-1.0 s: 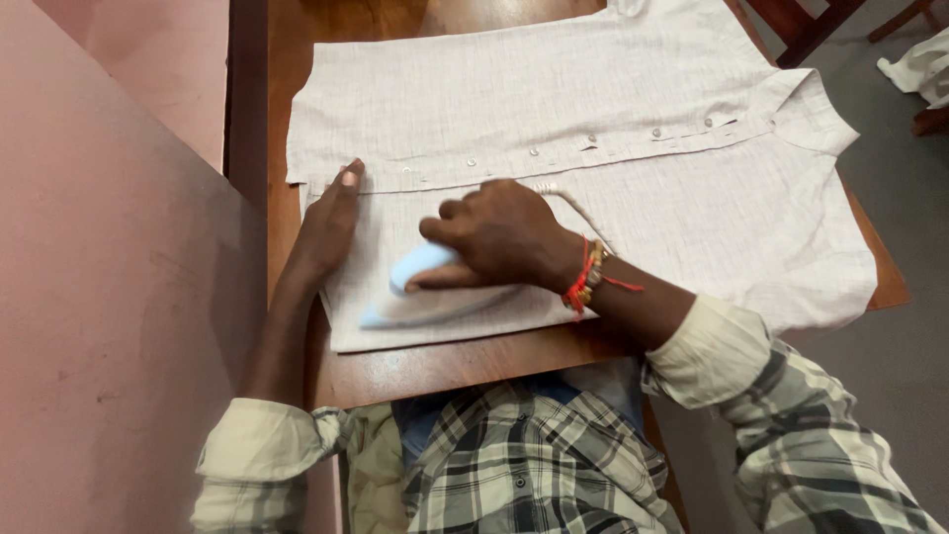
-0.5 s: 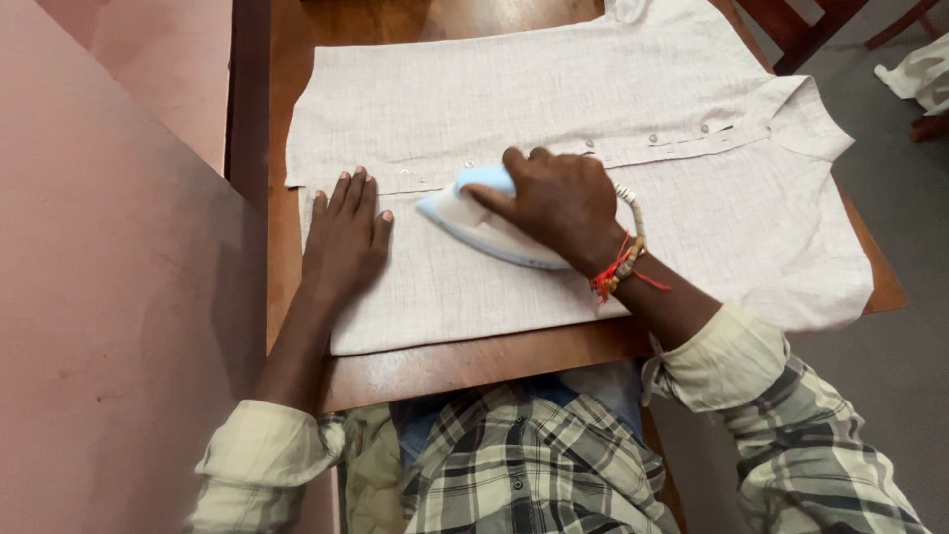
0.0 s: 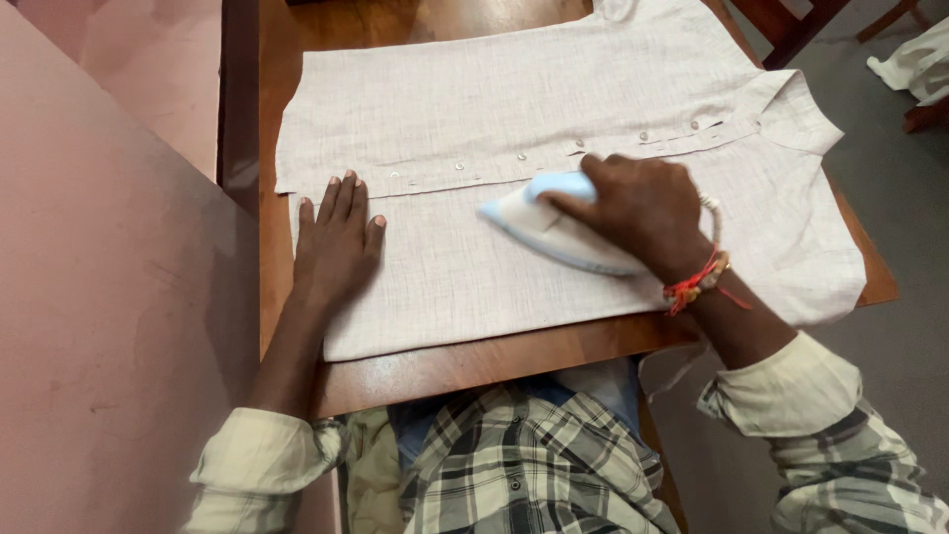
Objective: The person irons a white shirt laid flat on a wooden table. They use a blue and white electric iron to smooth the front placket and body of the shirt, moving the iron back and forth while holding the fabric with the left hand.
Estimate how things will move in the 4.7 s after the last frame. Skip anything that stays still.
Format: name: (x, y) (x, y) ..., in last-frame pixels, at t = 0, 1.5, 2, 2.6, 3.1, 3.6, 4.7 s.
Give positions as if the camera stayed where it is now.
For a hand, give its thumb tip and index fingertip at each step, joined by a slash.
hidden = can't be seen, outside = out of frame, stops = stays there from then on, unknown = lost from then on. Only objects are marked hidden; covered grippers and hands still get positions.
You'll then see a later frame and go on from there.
blue and white electric iron: (571, 225) (772, 182) (778, 163) (773, 149) (617, 212) (445, 275) (690, 223)
left hand: (378, 221)/(357, 181) (381, 219)/(359, 182) (380, 216)/(360, 179) (382, 223)/(358, 185) (402, 234)/(383, 194) (376, 252)/(364, 224) (409, 275)/(376, 239)
right hand: (546, 204)/(599, 193) (780, 146)/(839, 158) (794, 125)/(848, 142) (788, 106)/(848, 119) (598, 199)/(674, 192) (417, 255)/(433, 222) (695, 180)/(712, 158)

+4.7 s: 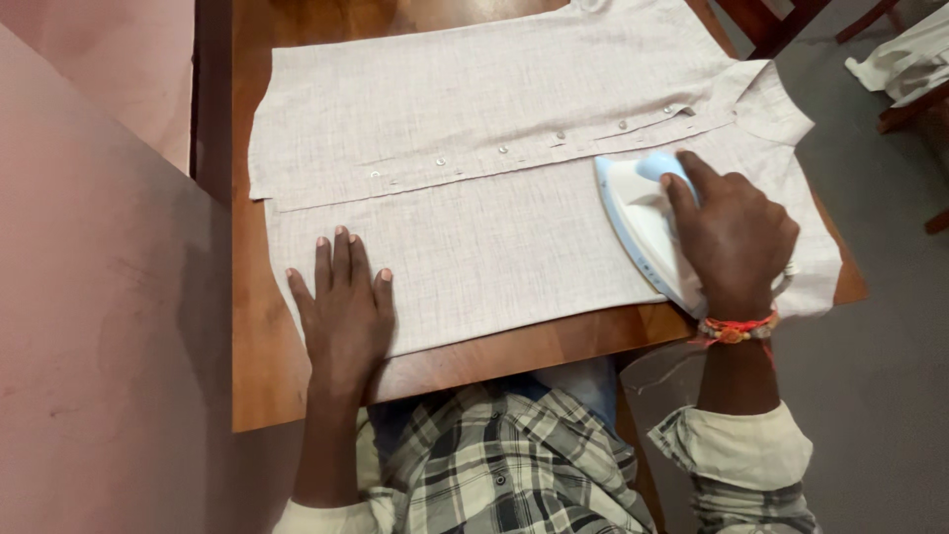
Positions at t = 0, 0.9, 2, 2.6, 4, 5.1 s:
blue and white electric iron: (663, 223) (755, 178) (504, 224) (668, 210) (593, 217) (729, 119)
left hand: (384, 275)/(350, 238) (387, 271)/(352, 236) (379, 232)/(350, 196) stops
right hand: (668, 180)/(685, 158) (764, 131)/(812, 129) (492, 193)/(507, 160) (674, 171)/(691, 156) (588, 180)/(605, 153) (755, 101)/(768, 118)

